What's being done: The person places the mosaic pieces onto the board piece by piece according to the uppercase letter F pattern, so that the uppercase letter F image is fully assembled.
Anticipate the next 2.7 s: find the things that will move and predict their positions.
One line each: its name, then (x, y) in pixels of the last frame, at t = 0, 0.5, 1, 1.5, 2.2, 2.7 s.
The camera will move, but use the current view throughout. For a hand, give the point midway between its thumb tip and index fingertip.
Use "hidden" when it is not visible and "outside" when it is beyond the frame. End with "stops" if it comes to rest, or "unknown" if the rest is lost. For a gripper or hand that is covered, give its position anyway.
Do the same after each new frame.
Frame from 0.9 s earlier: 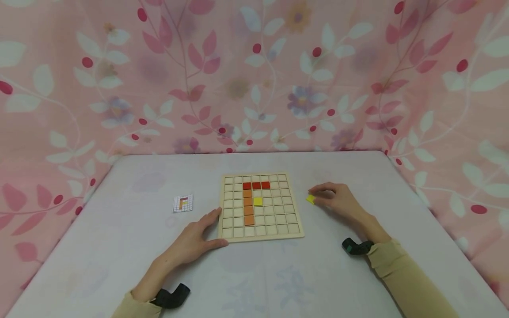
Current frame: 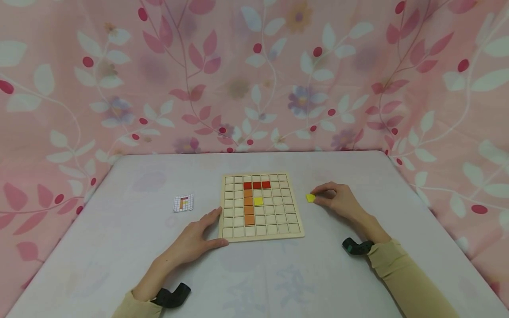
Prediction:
yellow square mosaic tile: (310, 198) (310, 197) (310, 195) (291, 198) (270, 200) (267, 200)
right hand: (312, 198) (312, 198) (311, 196) (292, 198) (270, 200) (268, 201)

